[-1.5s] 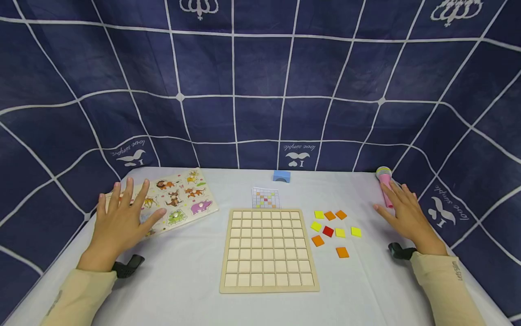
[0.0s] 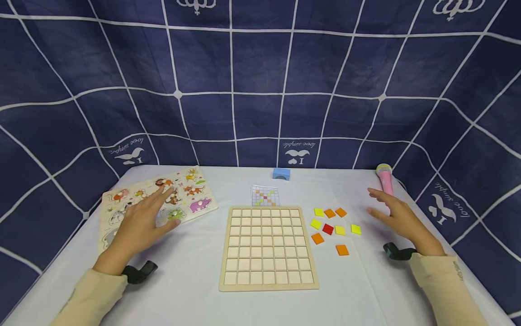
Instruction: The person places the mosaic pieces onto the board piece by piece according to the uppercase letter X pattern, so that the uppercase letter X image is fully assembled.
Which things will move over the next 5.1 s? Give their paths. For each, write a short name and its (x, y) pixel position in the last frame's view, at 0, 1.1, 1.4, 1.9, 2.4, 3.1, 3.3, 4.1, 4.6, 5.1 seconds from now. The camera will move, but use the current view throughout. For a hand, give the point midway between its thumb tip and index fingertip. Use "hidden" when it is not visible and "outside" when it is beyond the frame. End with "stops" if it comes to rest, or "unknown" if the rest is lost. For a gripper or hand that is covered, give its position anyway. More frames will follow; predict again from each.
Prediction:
orange square tile: (342, 250) (342, 250) (342, 250) (342, 250) (342, 250) (342, 245) (341, 243) (322, 225) (312, 220) (300, 218)
left hand: (170, 206) (205, 220) (213, 222) (222, 226) (223, 235) (222, 240) stops
right hand: (368, 202) (358, 227) (352, 237) (346, 249) (345, 253) (345, 251) (343, 248) (325, 230) (314, 224) (301, 222)

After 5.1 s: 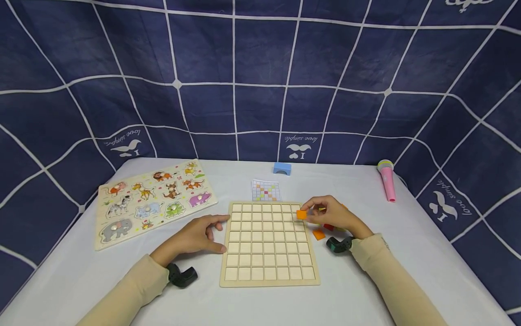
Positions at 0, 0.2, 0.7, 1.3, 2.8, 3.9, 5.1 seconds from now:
orange square tile: (301, 215) (297, 215) (284, 215) (271, 213) (249, 215) stops
right hand: (302, 218) (297, 218) (284, 217) (271, 216) (247, 219) (252, 222) (308, 213)

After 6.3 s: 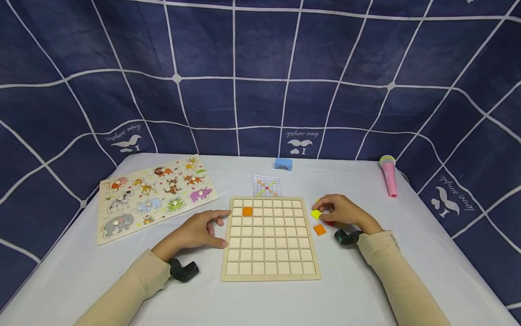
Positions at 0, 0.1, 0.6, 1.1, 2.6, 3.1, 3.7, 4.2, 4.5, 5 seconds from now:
yellow square tile: (316, 214) (315, 214) (316, 213) (312, 210) (290, 211) stops
right hand: (316, 217) (315, 217) (317, 216) (314, 214) (291, 214) (290, 215) (297, 213) (309, 217) (316, 222) (322, 229)

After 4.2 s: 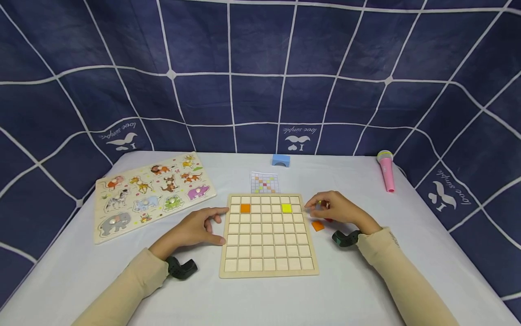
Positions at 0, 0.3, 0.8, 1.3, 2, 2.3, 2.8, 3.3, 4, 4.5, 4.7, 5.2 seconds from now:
orange square tile: (317, 225) (317, 225) (317, 225) (317, 225) (317, 226) (315, 223) (308, 220) (300, 220) (284, 217) (275, 214) (273, 214) (264, 216)
right hand: (307, 214) (314, 218) (320, 225) (320, 228) (320, 229) (319, 227) (311, 223) (301, 224) (285, 221) (275, 218) (272, 219) (264, 220)

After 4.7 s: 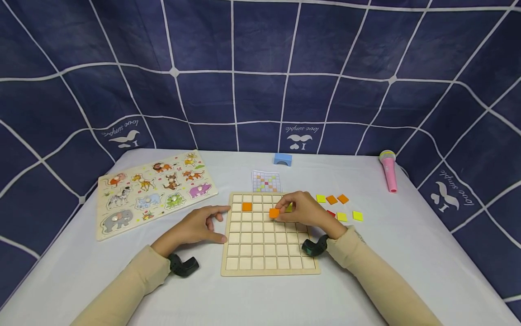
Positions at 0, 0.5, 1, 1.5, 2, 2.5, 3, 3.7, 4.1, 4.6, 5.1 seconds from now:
orange square tile: (274, 213) (266, 215) (259, 216) stops
right hand: (274, 218) (266, 219) (259, 220) (258, 221) (263, 216) (284, 210) (309, 207) (342, 205) (356, 205) (359, 214) (357, 217)

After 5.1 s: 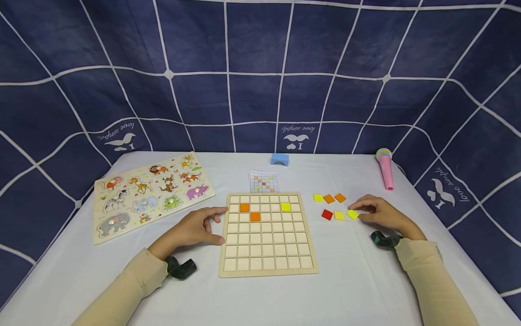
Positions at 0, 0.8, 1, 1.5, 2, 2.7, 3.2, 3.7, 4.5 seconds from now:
yellow square tile: (353, 214) (349, 210) (344, 209) (331, 211) (320, 211) (301, 209) (290, 209) (284, 210) (276, 214)
right hand: (355, 216) (352, 214) (348, 214) (335, 216) (323, 216) (303, 214) (292, 214) (285, 215) (277, 218)

